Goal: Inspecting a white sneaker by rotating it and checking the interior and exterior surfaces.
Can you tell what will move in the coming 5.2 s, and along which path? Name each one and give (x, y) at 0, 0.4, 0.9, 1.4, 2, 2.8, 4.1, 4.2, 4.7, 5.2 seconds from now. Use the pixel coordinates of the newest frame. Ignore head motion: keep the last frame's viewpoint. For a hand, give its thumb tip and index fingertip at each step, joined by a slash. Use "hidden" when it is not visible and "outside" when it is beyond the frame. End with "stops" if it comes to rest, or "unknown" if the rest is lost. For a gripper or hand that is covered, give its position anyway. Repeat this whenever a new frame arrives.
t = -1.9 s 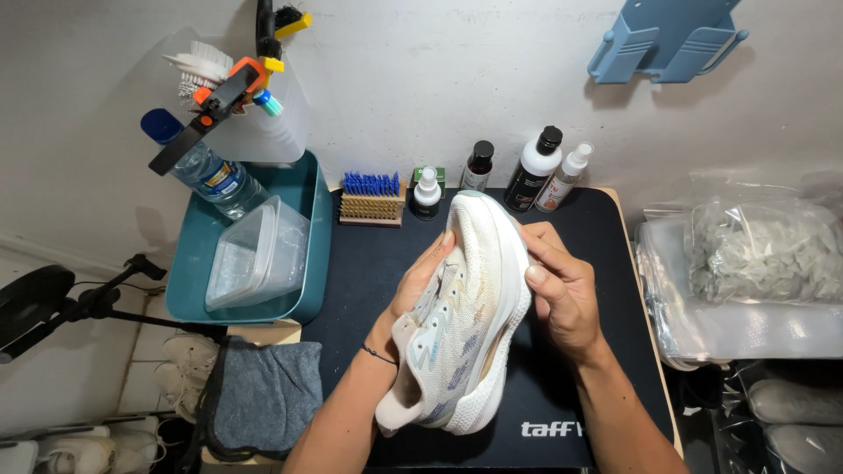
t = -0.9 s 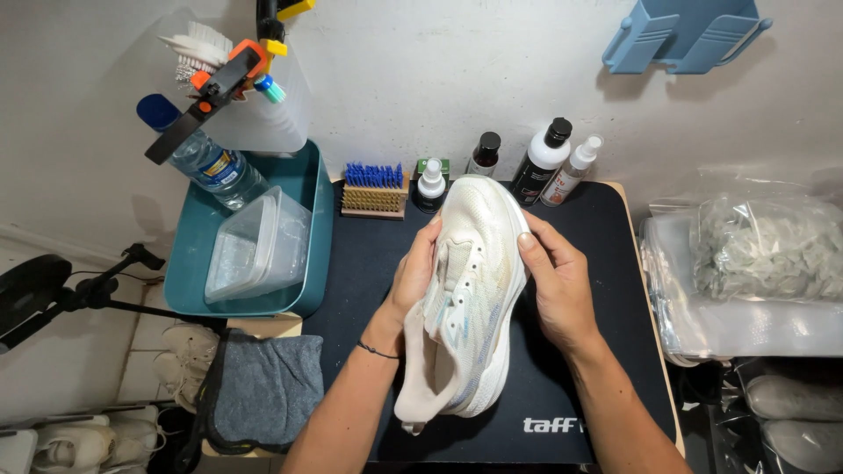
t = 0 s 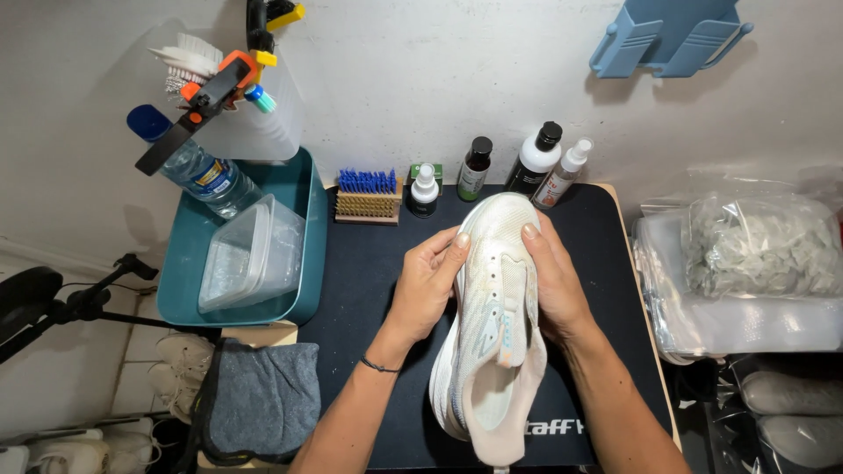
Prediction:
white sneaker: (493, 323) (472, 350) (461, 350) (466, 356) (520, 293) (494, 243) (504, 206) (504, 195) (507, 185) (522, 195)
left hand: (470, 236)/(479, 224) (440, 229)/(450, 266) (445, 232)/(450, 235) (424, 221)/(439, 233) (415, 190)/(491, 176) (442, 81)/(486, 103) (463, 111)/(479, 111) (478, 108)/(468, 126) (482, 108)/(480, 114) (521, 123)/(501, 95)
right hand: (524, 224)/(509, 202) (486, 245)/(463, 244) (477, 249)/(468, 236) (486, 251)/(470, 256) (581, 142)/(539, 139) unknown

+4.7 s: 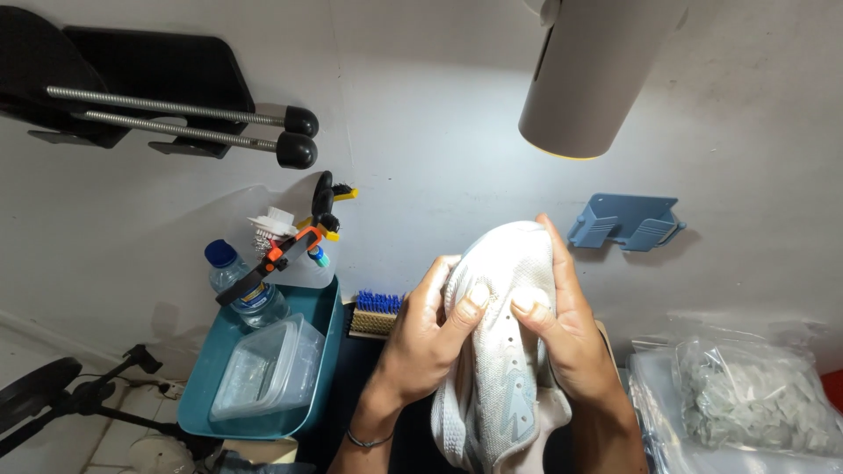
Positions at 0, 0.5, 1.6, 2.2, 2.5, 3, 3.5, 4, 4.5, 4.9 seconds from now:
white sneaker: (501, 345) (513, 352) (509, 359) (534, 364) (519, 363) (492, 364) (498, 361) (491, 362) stops
left hand: (482, 291)/(481, 289) (510, 303)/(497, 274) (500, 308)/(493, 264) (501, 323)/(508, 262) (493, 321)/(499, 260) (477, 310)/(496, 257) (491, 339)/(497, 260) (490, 372)/(494, 262) (491, 400)/(488, 261) (479, 413)/(486, 259)
right hand: (517, 301)/(545, 219) (521, 294)/(532, 237) (527, 282)/(527, 258) (539, 292)/(521, 246) (528, 285)/(513, 248) (516, 286)/(507, 257) (518, 291)/(521, 234) (517, 301)/(513, 246) (517, 315)/(502, 259) (506, 330)/(507, 280)

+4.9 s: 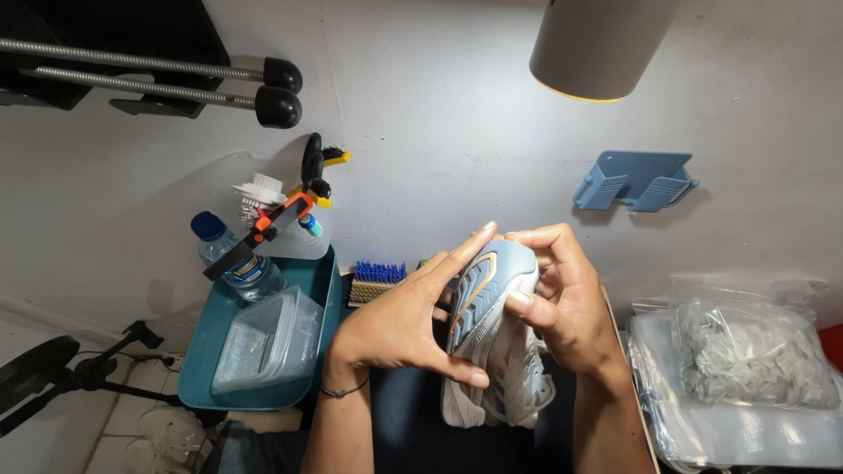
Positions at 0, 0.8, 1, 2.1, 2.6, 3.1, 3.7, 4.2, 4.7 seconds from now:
white sneaker: (495, 332) (475, 345) (471, 346) (465, 347) (463, 336) (475, 329) (472, 334) (466, 337) (465, 330)
left hand: (487, 384)/(490, 225) (485, 255)/(494, 236) (461, 243)/(485, 238) (447, 233)/(479, 222) (434, 223)/(472, 210) (494, 272)/(460, 213) (512, 311)/(467, 196) (497, 286)/(464, 200) (502, 299)/(458, 200)
right hand: (513, 298)/(513, 247) (510, 266)/(517, 242) (519, 280)/(514, 238) (510, 301)/(498, 243) (518, 338)/(476, 236) (524, 328)/(491, 224) (535, 317)/(491, 221) (510, 309)/(487, 224) (513, 291)/(495, 223)

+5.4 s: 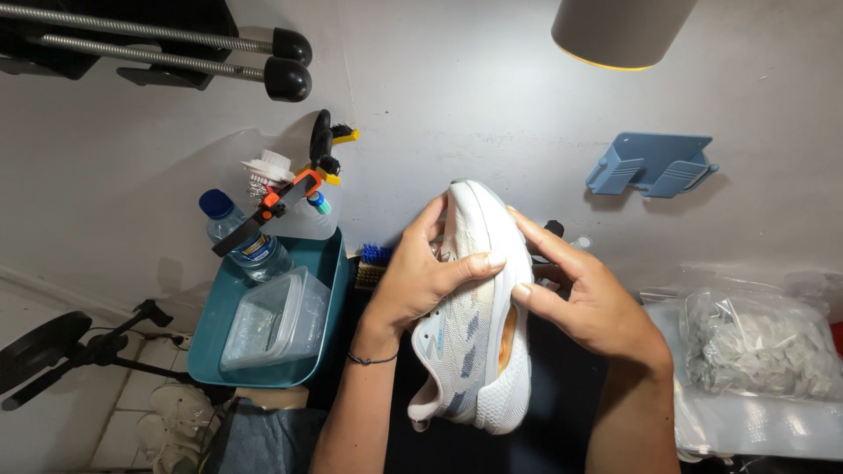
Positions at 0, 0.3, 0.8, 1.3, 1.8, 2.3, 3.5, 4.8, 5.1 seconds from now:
white sneaker: (474, 311) (481, 311) (486, 295) (495, 281) (519, 307) (521, 335) (504, 311) (514, 318) (512, 319)
left hand: (503, 260)/(465, 184) (484, 239)/(477, 198) (492, 259)/(449, 178) (490, 242)/(417, 164) (492, 264)/(460, 247) (505, 340)/(502, 283) (491, 331)/(471, 213) (506, 326)/(507, 213) (508, 319)/(505, 215)
right hand: (513, 287)/(503, 210) (512, 298)/(505, 207) (522, 277)/(505, 217) (544, 340)/(524, 241) (567, 316)/(527, 259) (550, 341)/(509, 300) (553, 216)/(544, 217) (571, 231)/(552, 242) (570, 233)/(549, 243)

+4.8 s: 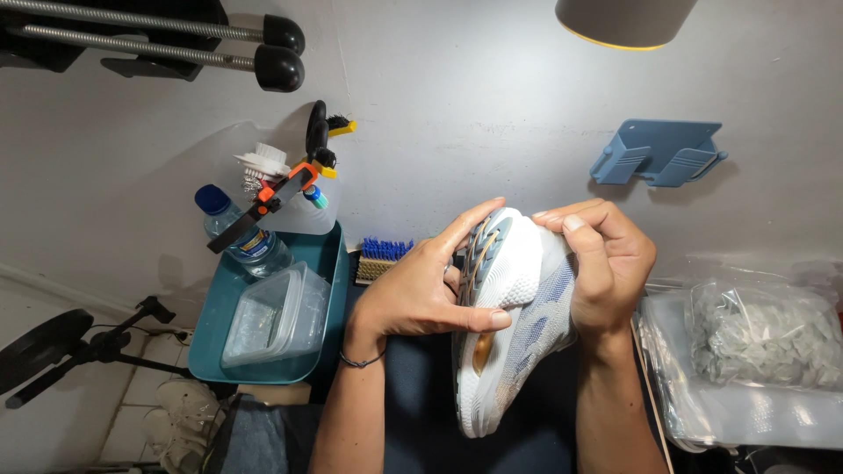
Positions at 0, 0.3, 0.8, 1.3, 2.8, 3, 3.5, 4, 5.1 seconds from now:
white sneaker: (514, 313) (512, 314) (508, 296) (529, 303) (536, 337) (538, 339) (532, 341) (531, 341) (510, 372)
left hand: (505, 322)/(506, 205) (507, 315)/(504, 207) (502, 316)/(484, 226) (519, 336)/(509, 242) (498, 379)/(489, 286) (502, 382)/(493, 293) (503, 389)/(491, 296) (503, 391)/(490, 302) (497, 342)/(483, 292)
right hand: (572, 223)/(553, 234) (571, 226)/(550, 236) (549, 292)/(525, 215) (471, 386)/(486, 313) (495, 355)/(509, 302) (499, 347)/(514, 293) (499, 336)/(515, 284) (505, 338)/(521, 284) (502, 346)/(513, 308)

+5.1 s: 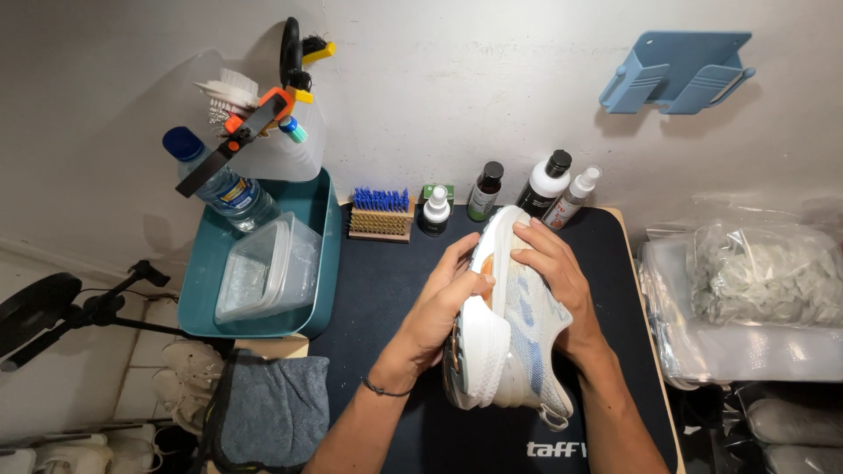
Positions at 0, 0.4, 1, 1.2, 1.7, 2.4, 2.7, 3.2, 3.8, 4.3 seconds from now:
white sneaker: (510, 316) (504, 298) (509, 283) (505, 288) (494, 293) (492, 298) (490, 298) (474, 308) (468, 332) (465, 341)
left hand: (496, 285)/(481, 237) (475, 296)/(476, 220) (502, 279)/(476, 216) (500, 276)/(470, 222) (490, 274)/(453, 240) (486, 272)/(450, 247) (485, 269)/(449, 247) (413, 247)/(429, 230) (420, 238)/(447, 261) (450, 248)/(457, 243)
right hand: (501, 291)/(513, 251) (513, 280)/(534, 233) (534, 285)/(508, 235) (526, 297)/(513, 236) (510, 313)/(505, 243) (505, 318)/(503, 246) (507, 319)/(503, 247) (535, 342)/(503, 255) (526, 301)/(501, 283) (497, 310)/(497, 275)

